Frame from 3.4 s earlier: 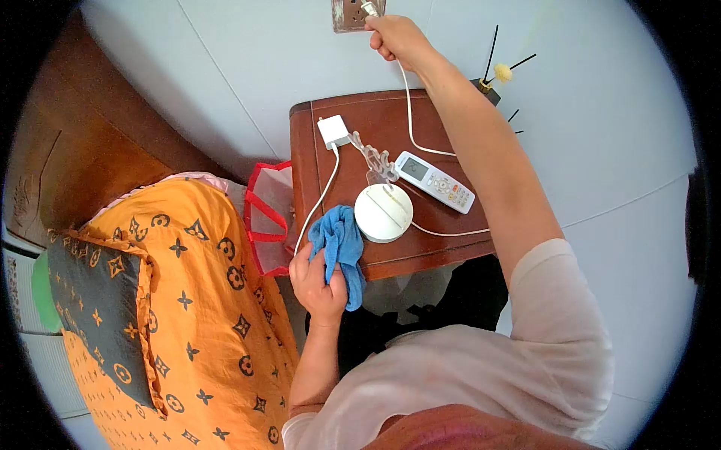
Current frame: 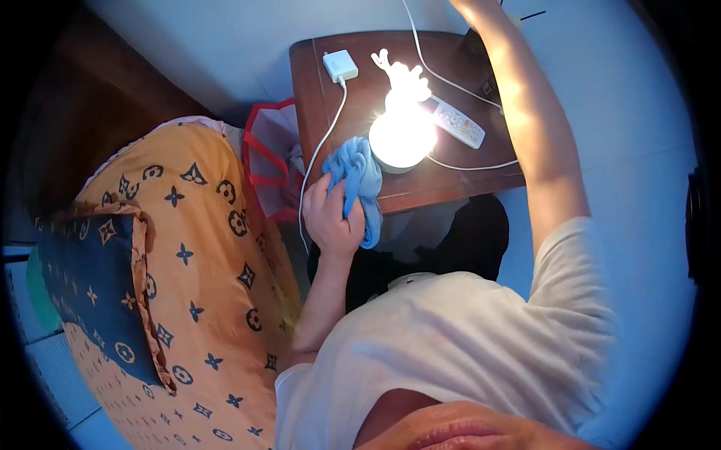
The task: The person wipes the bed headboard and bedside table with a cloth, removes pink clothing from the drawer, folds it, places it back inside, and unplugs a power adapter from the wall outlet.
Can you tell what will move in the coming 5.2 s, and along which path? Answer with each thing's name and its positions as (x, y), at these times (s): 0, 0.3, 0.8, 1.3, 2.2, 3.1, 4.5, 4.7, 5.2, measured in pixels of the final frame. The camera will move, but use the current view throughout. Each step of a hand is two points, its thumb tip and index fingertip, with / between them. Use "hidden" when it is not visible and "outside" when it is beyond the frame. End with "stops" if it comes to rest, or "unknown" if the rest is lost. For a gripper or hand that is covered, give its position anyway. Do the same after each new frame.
blue cleaning cloth: (356, 180) (368, 186) (357, 116) (376, 164) (380, 83) (361, 93) (361, 93) (361, 93) (330, 33)
white deer night lamp: (402, 133) (402, 133) (401, 139) (410, 134) (440, 119) stops
left hand: (350, 194)/(344, 181) (353, 195)/(347, 179) (329, 105)/(322, 102) (356, 169)/(347, 160) (365, 93)/(356, 90) (333, 34)/(316, 31) (220, 127)/(206, 129) (271, 96)/(252, 89) (315, 42)/(301, 39)
right hand: outside (452, 164)/(463, 127) (415, 176)/(450, 119) (399, 173)/(433, 105) (424, 158)/(455, 103) (423, 157)/(440, 114) (425, 157)/(442, 116) stops

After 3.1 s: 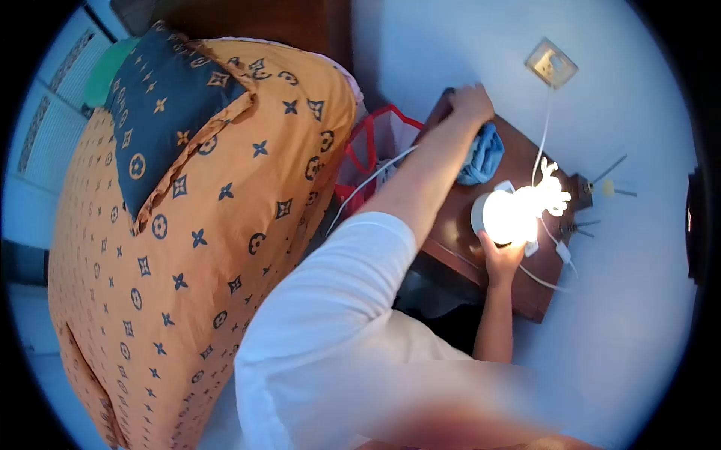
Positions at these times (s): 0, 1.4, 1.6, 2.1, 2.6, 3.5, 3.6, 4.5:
blue cleaning cloth: (482, 155) (482, 155) (482, 155) (484, 102) (523, 148) (459, 166) (477, 148) (459, 218)
white deer night lamp: (509, 215) (510, 216) (510, 216) (511, 216) (511, 219) (546, 276) (548, 282) (527, 251)
left hand: (484, 104)/(474, 93) (359, 97)/(349, 89) (413, 109)/(404, 92) (467, 99)/(460, 89) (499, 136)/(505, 131) (438, 156)/(440, 143) (452, 143)/(452, 131) (418, 96)/(410, 44)
right hand: (479, 234)/(513, 214) (481, 234)/(513, 216) (483, 233)/(517, 215) (485, 234)/(517, 215) (484, 236)/(519, 215) (511, 290)/(546, 274) (514, 295)/(550, 281) (495, 273)/(540, 247)

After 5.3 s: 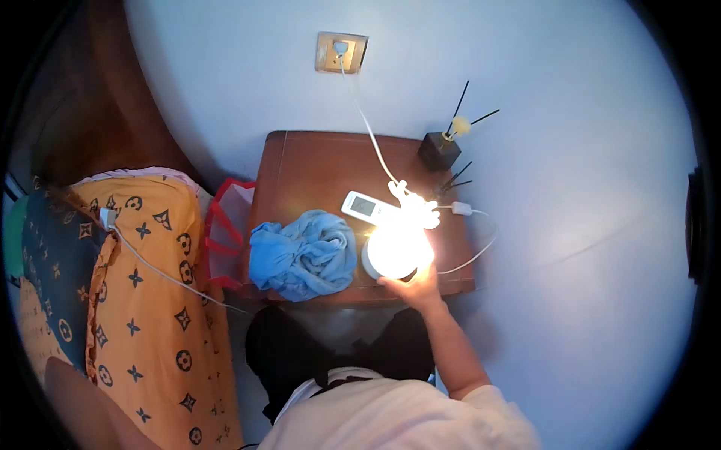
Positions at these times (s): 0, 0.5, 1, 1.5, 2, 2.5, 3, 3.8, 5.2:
blue cleaning cloth: (303, 255) (303, 255) (319, 243) (358, 267) (315, 250) (301, 188) (313, 238) (314, 252) (319, 219)
white deer night lamp: (398, 246) (408, 239) (404, 231) (380, 230) (368, 236) (361, 237) (359, 227) (237, 232) (251, 221)
left hand: (229, 299)/(197, 257) (254, 283)/(198, 224) (304, 240)/(301, 228) (354, 252)/(350, 248) (305, 242)/(302, 235) (272, 181)/(268, 167) (310, 230)/(306, 209) (220, 222)/(236, 207) (230, 211)/(238, 197)
right hand: (379, 281)/(404, 236) (386, 267)/(420, 220) (389, 261)/(417, 215) (372, 252)/(396, 207) (359, 271)/(385, 207) (354, 275)/(380, 208) (352, 267)/(378, 202) (323, 228)/(331, 171) (335, 240)/(320, 221)

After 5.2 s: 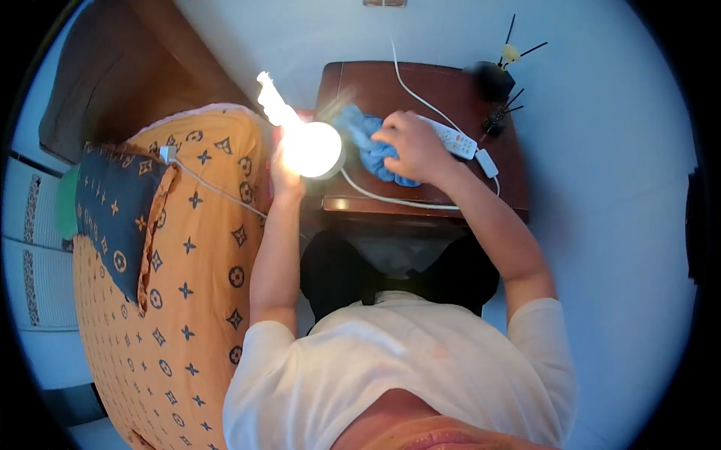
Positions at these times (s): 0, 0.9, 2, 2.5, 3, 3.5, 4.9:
blue cleaning cloth: (372, 143) (407, 67) (376, 83) (558, 183) (560, 227) (517, 185) (441, 132)
white deer night lamp: (309, 146) (321, 164) (309, 134) (340, 93) stops
white remote control: (447, 137) (447, 137) (447, 137) (447, 137) (447, 137) (431, 146) (376, 149)
left hand: (289, 137)/(297, 125) (299, 156)/(307, 149) (288, 125)/(292, 115) (327, 79)/(333, 79) (371, 141)/(364, 124) (408, 160)/(419, 132) (393, 251)/(405, 207)
right hand: (386, 164)/(373, 145) (431, 76)/(435, 65) (392, 73)/(388, 68) (592, 204)/(580, 175) (580, 250)/(577, 228) (513, 215)/(520, 196) (435, 160)/(442, 137)

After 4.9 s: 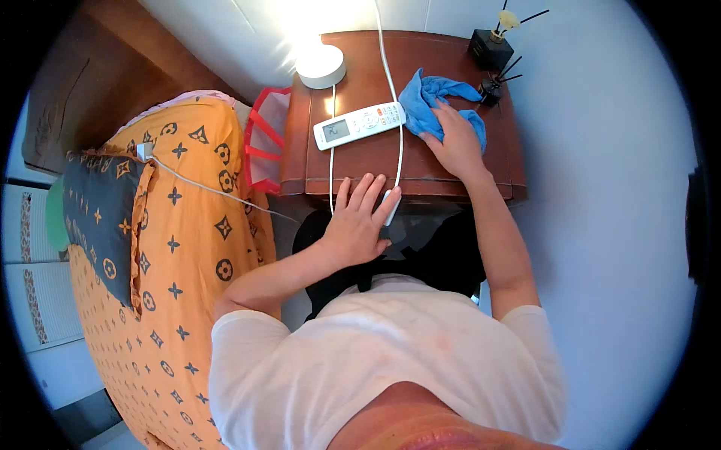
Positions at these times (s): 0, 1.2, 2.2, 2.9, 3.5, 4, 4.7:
blue cleaning cloth: (431, 103) (428, 102) (351, 151) (452, 151) (439, 115) (401, 38) (459, 115)
white remote control: (359, 125) (362, 121) (282, 147) (366, 115) stops
small round black reed diffuser: (489, 91) (489, 91) (489, 91) (489, 91) (443, 49) (374, 53) (377, 52)
left hand: (383, 235)/(394, 187) (333, 145)/(329, 109) (286, 173)/(269, 149) (413, 118)/(404, 81) (454, 62)/(438, 46) (386, 59)/(367, 51) (388, 59)/(368, 43)
right hand: (425, 134)/(433, 109) (426, 132)/(433, 107) (373, 197)/(371, 170) (468, 193)/(479, 171) (451, 136)/(453, 107) (395, 48)/(399, 32) (474, 162)/(478, 131)

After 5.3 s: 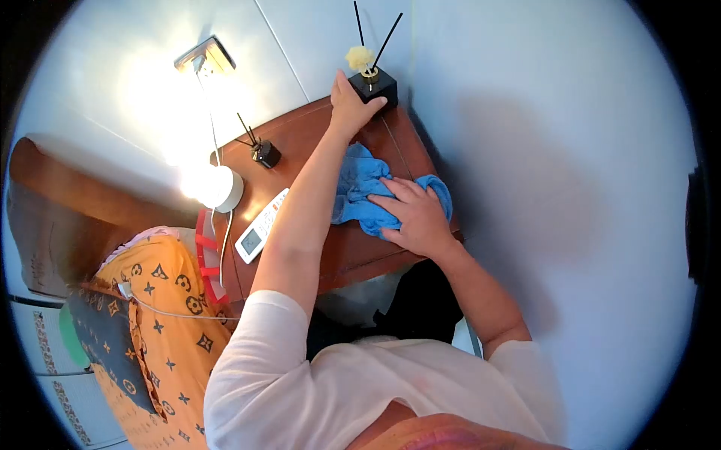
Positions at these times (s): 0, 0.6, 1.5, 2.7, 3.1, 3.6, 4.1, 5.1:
blue cleaning cloth: (370, 189) (373, 97) (395, 201) (335, 189) (315, 195) (361, 222) (374, 230) (366, 233)
square black diffuser with flower: (373, 91) (307, 111) (332, 213) (340, 226) (338, 230) (335, 224) (349, 220) (339, 216)
left hand: (383, 102)/(340, 71) (324, 125)/(278, 95) (342, 234)/(302, 192) (340, 252)/(313, 199) (340, 257)/(319, 199) (347, 249)/(320, 199) (339, 250)/(324, 205) (349, 242)/(323, 200)
right hand: (387, 228)/(375, 196) (334, 116)/(332, 97) (412, 224)/(420, 200) (370, 208)/(348, 196) (344, 198)/(320, 200) (384, 261)/(364, 245) (385, 251)/(375, 225) (374, 274)/(366, 258)

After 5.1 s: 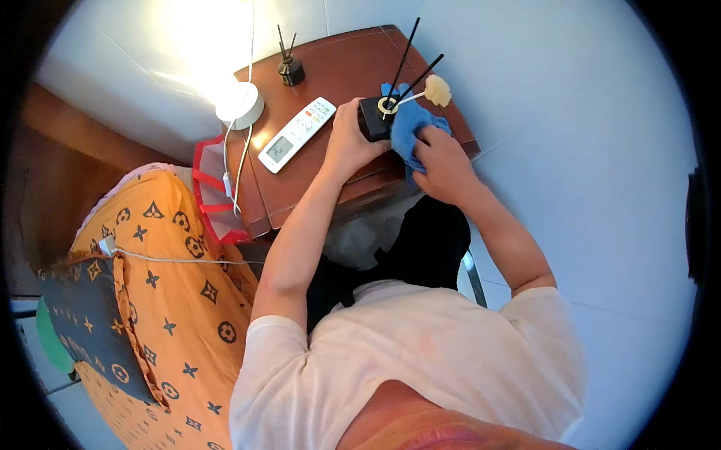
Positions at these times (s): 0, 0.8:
blue cleaning cloth: (413, 126) (387, 39)
square black diffuser with flower: (381, 117) (357, 47)
left hand: (390, 141)/(366, 101) (370, 61)/(334, 38)
right hand: (420, 165)/(414, 149) (384, 49)/(387, 34)

